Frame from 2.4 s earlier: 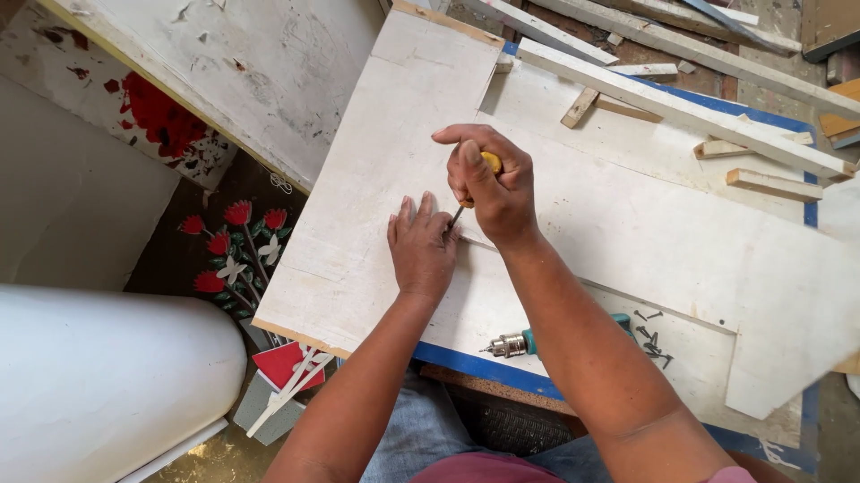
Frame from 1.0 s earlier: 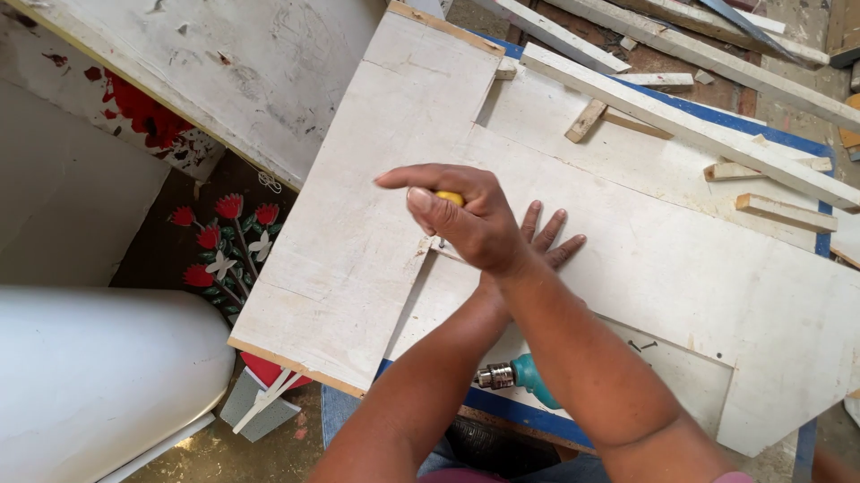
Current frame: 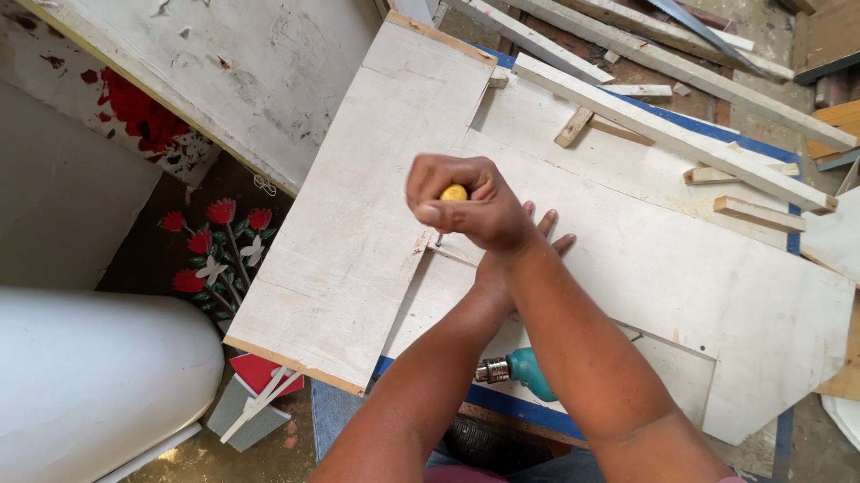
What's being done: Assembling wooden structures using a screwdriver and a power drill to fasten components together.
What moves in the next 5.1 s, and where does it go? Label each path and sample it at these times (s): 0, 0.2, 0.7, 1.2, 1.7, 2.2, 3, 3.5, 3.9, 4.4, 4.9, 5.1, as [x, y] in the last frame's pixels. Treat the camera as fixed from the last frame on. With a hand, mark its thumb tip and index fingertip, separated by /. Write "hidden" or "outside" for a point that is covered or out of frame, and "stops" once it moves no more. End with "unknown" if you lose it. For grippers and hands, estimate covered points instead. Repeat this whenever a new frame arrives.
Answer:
orange-handled screwdriver: [450, 201] [450, 211] [462, 197] [445, 220] [453, 199] [470, 210] [787, 373] outside [742, 465] [650, 389] [639, 392] [651, 390]
left hand: [563, 290]/[580, 243] [559, 290]/[575, 241] [573, 295]/[573, 236] [565, 292]/[572, 241] [574, 295]/[572, 237] [559, 294]/[563, 240] [549, 309]/[530, 245] [468, 294]/[454, 245] [554, 412]/[554, 334] [548, 405]/[566, 350] [596, 384]/[577, 318] [612, 427]/[606, 354]
right hand: [414, 213]/[426, 223] [417, 240]/[372, 213] [423, 179]/[410, 170] [394, 240]/[370, 219] [404, 212]/[406, 173] [439, 238]/[410, 216] outside outside outside [710, 411]/[687, 398] [683, 411]/[672, 405] [685, 420]/[673, 408]

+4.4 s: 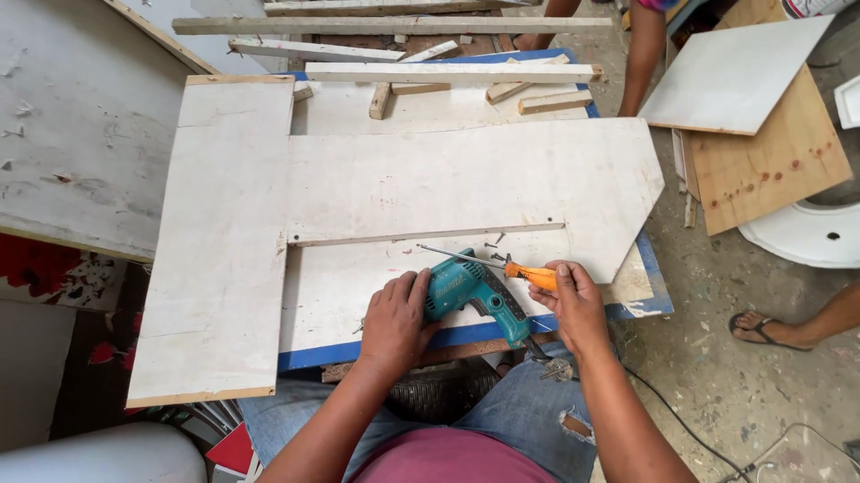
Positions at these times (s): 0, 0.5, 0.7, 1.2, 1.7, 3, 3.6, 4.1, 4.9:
left hand: [438, 324]/[425, 270] [443, 279]/[415, 238] [475, 309]/[453, 256] [468, 307]/[453, 256] [467, 308]/[452, 257] [466, 307]/[452, 258] [401, 206]/[376, 174] stops
right hand: [565, 264]/[551, 265] [549, 276]/[548, 278] [546, 280]/[542, 278] [536, 289]/[541, 285] [537, 291]/[542, 285] [537, 292]/[542, 286] [540, 293]/[542, 286] [502, 203]/[506, 193] [442, 162]/[461, 138]

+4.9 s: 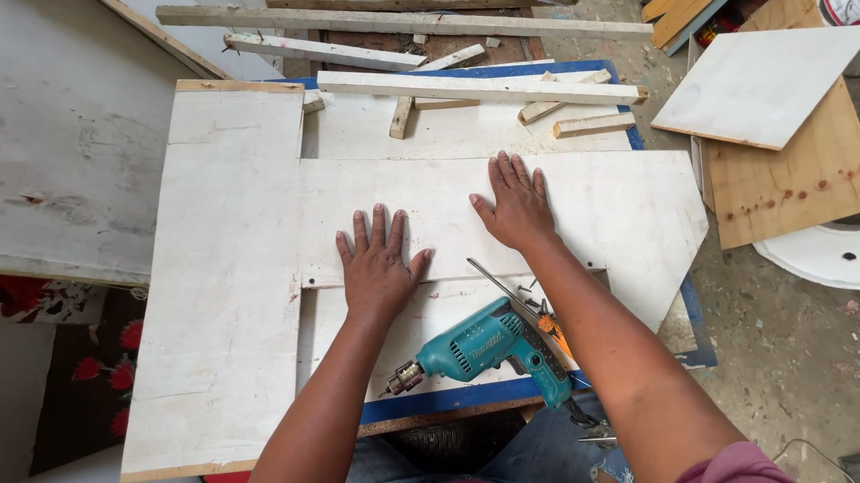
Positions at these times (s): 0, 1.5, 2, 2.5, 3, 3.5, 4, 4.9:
orange-handled screwdriver: [544, 322] [644, 319] [705, 391] [621, 305] [650, 344] [523, 341] [553, 316] [561, 309]
teal power drill: [484, 343] [484, 343] [484, 343] [484, 343] [497, 337] [480, 391] [438, 347] [526, 318]
left hand: [428, 246]/[400, 215] [496, 359]/[465, 312] [495, 359]/[464, 313] [495, 359]/[464, 314] [489, 376]/[466, 312] [466, 437]/[446, 371] [424, 386]/[405, 329] [497, 341]/[535, 288]
right hand: [472, 195]/[491, 166] [632, 329]/[646, 309] [706, 396]/[706, 385] [616, 322]/[630, 287] [647, 358]/[659, 333] [540, 353]/[523, 328] [567, 332]/[558, 312] [542, 363]/[509, 341]

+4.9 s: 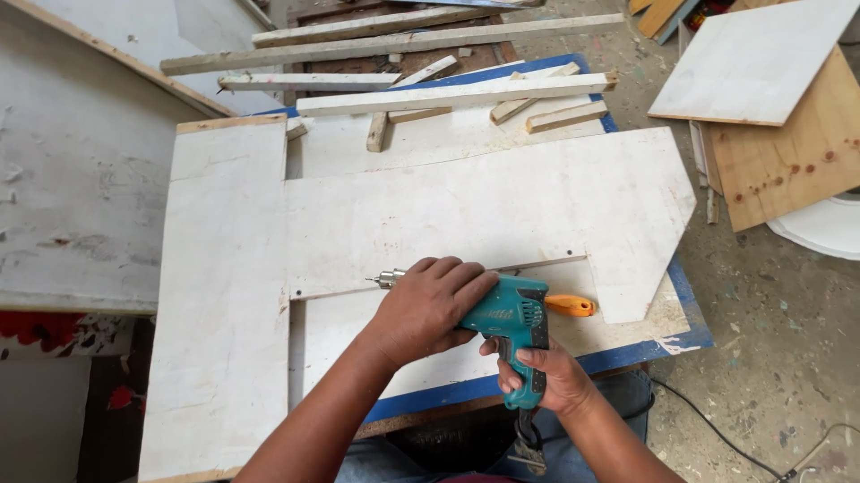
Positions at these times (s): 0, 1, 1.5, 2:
teal power drill: [501, 309] [473, 326] stops
left hand: [469, 331]/[496, 277] [421, 164]/[409, 175] [419, 164]/[407, 178] [437, 238]/[418, 192]
right hand: [518, 350]/[489, 332] [500, 335]/[480, 350] [509, 336]/[522, 309] [487, 362]/[515, 295]

